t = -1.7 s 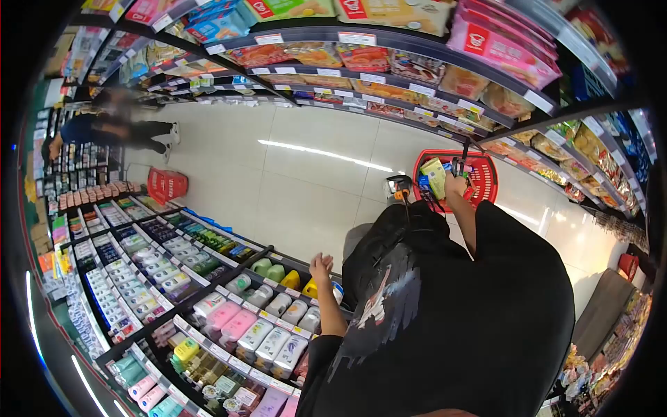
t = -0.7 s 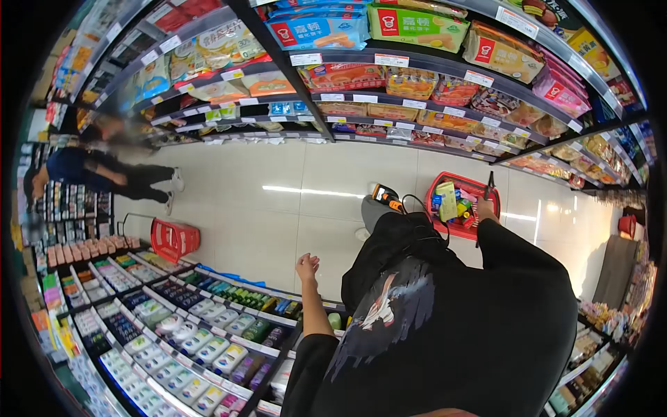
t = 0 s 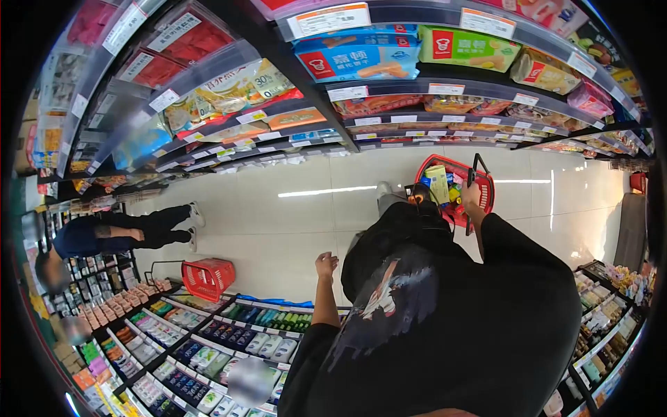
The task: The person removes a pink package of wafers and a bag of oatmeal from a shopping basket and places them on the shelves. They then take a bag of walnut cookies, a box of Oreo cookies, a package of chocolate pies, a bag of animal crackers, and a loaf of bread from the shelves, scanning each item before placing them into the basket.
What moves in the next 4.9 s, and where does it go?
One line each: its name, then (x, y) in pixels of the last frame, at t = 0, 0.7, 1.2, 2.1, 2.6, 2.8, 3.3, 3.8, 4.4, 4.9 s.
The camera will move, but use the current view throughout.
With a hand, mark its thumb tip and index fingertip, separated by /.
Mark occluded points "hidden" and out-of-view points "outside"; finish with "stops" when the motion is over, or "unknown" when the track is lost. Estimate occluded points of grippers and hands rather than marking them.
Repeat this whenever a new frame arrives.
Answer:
red shopping basket: (455, 190) (420, 175) (426, 173) stops
left hand: (329, 252)/(331, 252) (292, 213)/(293, 214) (260, 215)/(260, 215) (210, 110)/(199, 104) (277, 139)/(279, 131) (301, 130)/(304, 124) (298, 143)/(302, 137) (256, 149)/(261, 146) (171, 142)/(170, 138) (228, 173)/(231, 170)
right hand: (463, 179)/(466, 185) (385, 176)/(392, 181) (348, 184)/(355, 185) (274, 112)/(286, 99) (366, 119)/(370, 116) (389, 87)/(395, 86) (325, 124)/(324, 124) (290, 142)/(292, 143) (218, 156)/(221, 155) (243, 167)/(251, 165)

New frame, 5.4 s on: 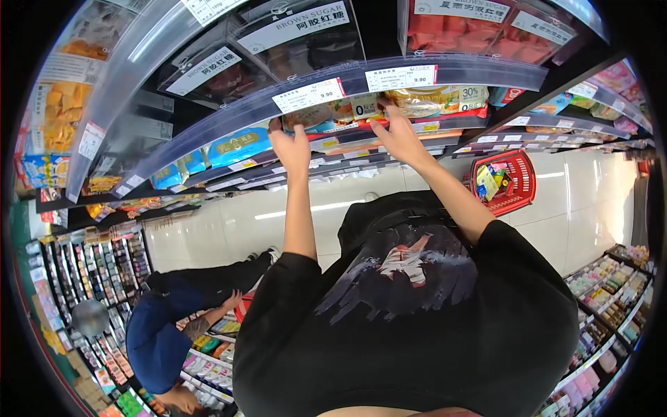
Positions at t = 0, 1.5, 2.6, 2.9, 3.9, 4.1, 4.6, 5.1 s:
blue and red oatmeal bag: (333, 115) (305, 161) (403, 188) (428, 190) (407, 238) (400, 240) (365, 256) (375, 252)
black and orange barcode scanner: hidden hidden hidden hidden (477, 164) (543, 130) (538, 249) (534, 251)
left hand: (294, 122)/(278, 115) (270, 195)/(276, 197) (372, 208)/(387, 198) (447, 205)/(466, 207) (464, 196)/(493, 184) (454, 196)/(483, 185) (440, 189)/(466, 170) (446, 187)/(468, 165)
right hand: (375, 122)/(381, 102) (377, 138)/(370, 142) (454, 262)/(447, 238) (509, 289)/(483, 274) (496, 186)/(496, 191) (561, 177)/(548, 162) (560, 280)/(544, 267) (549, 283)/(542, 274)

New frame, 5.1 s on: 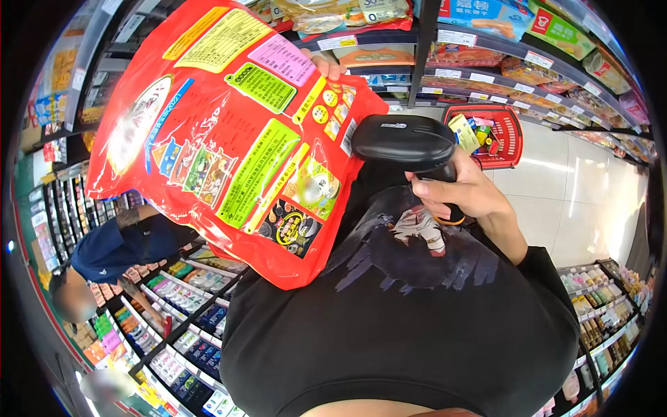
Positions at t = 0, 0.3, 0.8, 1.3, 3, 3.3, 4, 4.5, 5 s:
blue and red oatmeal bag: (236, 138) (246, 133) (364, 137) (405, 156) (485, 134) stops
black and orange barcode scanner: (406, 146) (441, 123) (428, 175) hidden (505, 217) stops
left hand: (289, 71)/(316, 49) (322, 94)/(351, 83) (337, 156)/(357, 147) (346, 178)/(359, 172) (481, 129)/(481, 116) (480, 149)/(476, 142) (431, 111)/(427, 103) outside outside
right hand: (418, 191)/(414, 179) (436, 146)/(435, 140) (427, 186)/(437, 177) (459, 180)/(439, 177) (471, 156)/(468, 160) (470, 171)/(468, 176) (505, 117)/(503, 120) (519, 21)/(533, 9) (524, 31)/(532, 13)

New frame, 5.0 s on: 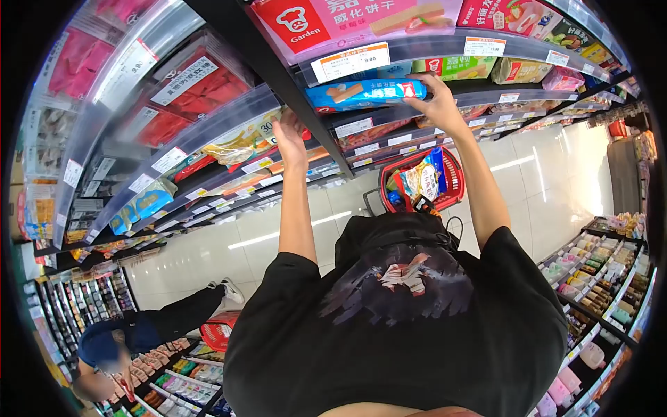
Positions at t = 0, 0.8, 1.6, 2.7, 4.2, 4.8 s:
black and orange barcode scanner: (423, 205) hidden (463, 204) (557, 160) hidden hidden
blue wafer package: (367, 94) (433, 159) (418, 157) (470, 155) (462, 199) (437, 221)
left hand: (272, 118)/(296, 104) (380, 146)/(373, 133) (487, 169)/(506, 173) (503, 184)/(512, 191) (458, 200)/(447, 195) (413, 209)/(412, 212)
right hand: (409, 99)/(413, 73) (504, 127)/(497, 121) (470, 205)/(469, 207) (571, 183)/(569, 163) (497, 185)/(488, 185) (467, 225)/(459, 224)

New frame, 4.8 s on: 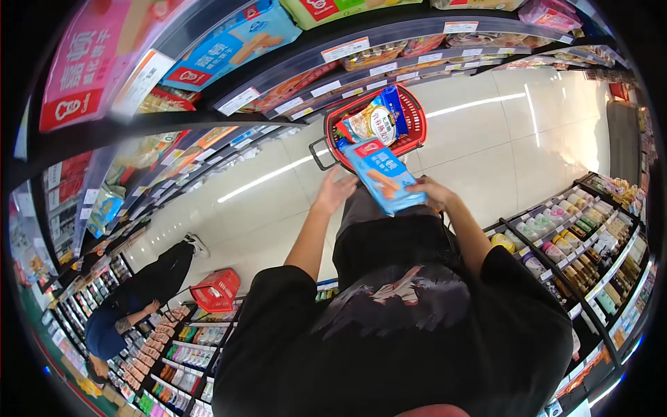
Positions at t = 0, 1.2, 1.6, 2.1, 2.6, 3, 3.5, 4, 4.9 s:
black and orange barcode scanner: hidden (466, 200) (466, 200) (466, 200) (466, 200) (466, 200) (466, 200) (466, 200) (519, 67)
blue wafer package: (384, 175) (393, 135) stops
tan wafer package: outside outside outside outside outside outside outside outside (504, 97)
left hand: (343, 169)/(348, 169) (398, 181)/(391, 171) (399, 217)/(394, 212) (414, 215)/(408, 223) (452, 168)/(447, 167) (471, 88)/(462, 76) outside (485, 3)/outside (511, 45)/(527, 42)
right hand: (406, 188)/(401, 184) (405, 191)/(405, 189) (410, 216)/(411, 214) (426, 197)/(427, 189) (484, 181)/(482, 178) (504, 150)/(502, 148) (532, 15)/(532, 4) (544, 31)/(547, 16) (535, 87)/(529, 76)

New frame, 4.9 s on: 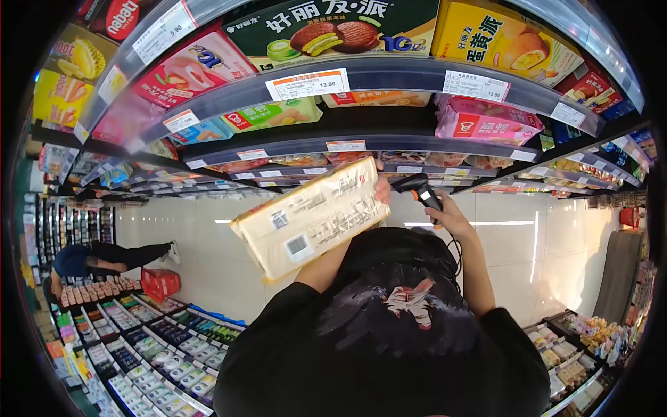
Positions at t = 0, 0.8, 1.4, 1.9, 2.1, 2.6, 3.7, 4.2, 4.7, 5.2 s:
black and orange barcode scanner: (417, 190) (399, 267) (435, 248) (432, 266) stops
tan wafer package: (313, 217) (376, 225) (387, 258) (376, 263) (363, 255) (334, 249) (333, 230) (333, 230) (333, 230) hidden
left hand: (347, 167)/(376, 162) (412, 157)/(464, 163) (376, 255)/(396, 256) (340, 269)/(351, 272) (326, 260)/(334, 263) (305, 243)/(303, 239) (373, 280)/(368, 279) (407, 253)/(405, 252) (444, 169)/(443, 161) (466, 123)/(445, 106)
right hand: (429, 213)/(432, 200) (445, 340)/(454, 314) (448, 275)/(453, 265) (395, 257)/(392, 251) (373, 249)/(374, 244) (342, 241)/(347, 236) (405, 273)/(408, 272) (437, 275)/(438, 276) (478, 225)/(476, 226) (534, 141)/(540, 135)

